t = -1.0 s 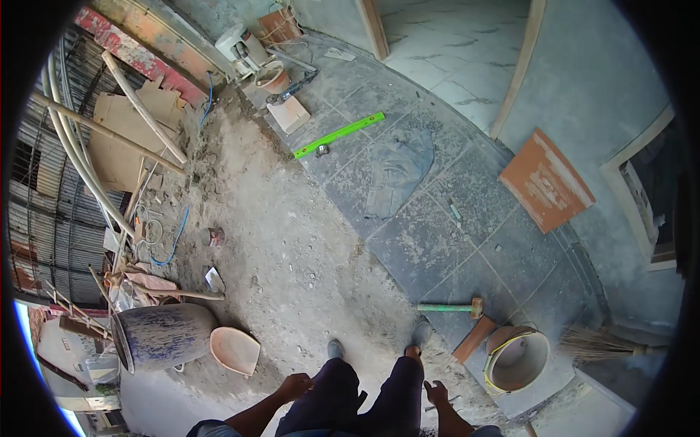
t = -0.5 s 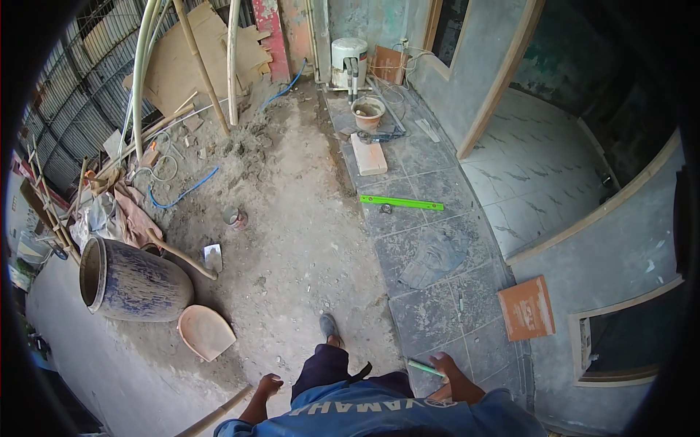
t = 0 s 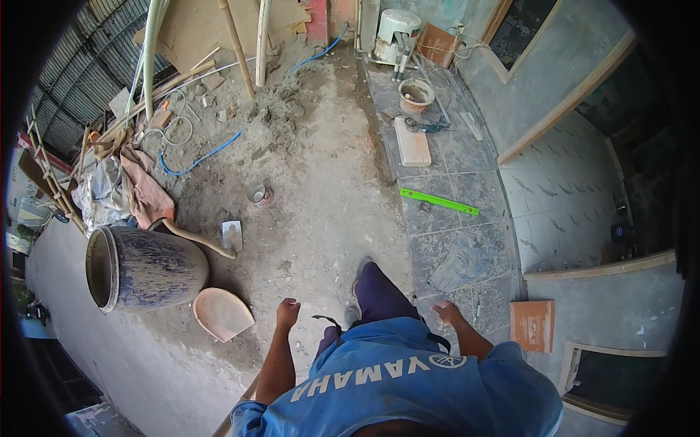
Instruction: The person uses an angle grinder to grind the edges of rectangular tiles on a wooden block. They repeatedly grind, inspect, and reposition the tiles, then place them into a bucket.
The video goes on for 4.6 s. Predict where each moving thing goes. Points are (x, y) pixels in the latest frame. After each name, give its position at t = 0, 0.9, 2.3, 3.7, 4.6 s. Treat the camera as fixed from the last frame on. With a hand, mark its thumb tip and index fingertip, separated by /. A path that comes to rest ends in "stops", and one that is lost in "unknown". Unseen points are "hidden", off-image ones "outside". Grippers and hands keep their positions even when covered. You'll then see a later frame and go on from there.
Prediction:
small cement-stained bucket with yellow handle: (415, 95) (415, 95) (410, 91) (221, 200) (104, 267)
pointed trowel with wooden handle: (411, 95) (411, 95) (405, 92) (194, 172) (106, 261)
left hand: (299, 304)/(294, 302) (292, 208)/(288, 214) (298, 100)/(295, 106) (259, 188)/(255, 211) (140, 276)/(134, 291)
right hand: (431, 307)/(439, 304) (395, 111)/(396, 114) (411, 105)/(416, 110) (191, 163)/(194, 173) (125, 239)/(118, 238)

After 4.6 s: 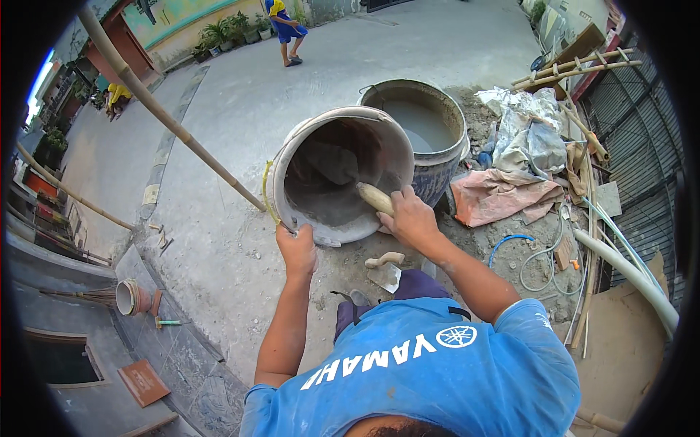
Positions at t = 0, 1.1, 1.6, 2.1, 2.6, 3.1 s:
small cement-stained bucket with yellow handle: (341, 175) (433, 95) (430, 102) (423, 98) (417, 88) (417, 104)
pointed trowel with wooden handle: (352, 180) (519, 105) (517, 103) (505, 100) (483, 90) (487, 95)
left hand: (307, 228)/(296, 206) (397, 134)/(392, 113) (394, 140)/(390, 121) (378, 129)/(369, 119) (376, 129)/(360, 119) (393, 143)/(380, 126)
right hand: (383, 218)/(397, 202) (520, 131)/(519, 126) (517, 128)/(517, 124) (510, 128)/(509, 122) (500, 123)/(496, 114) (503, 128)/(499, 118)

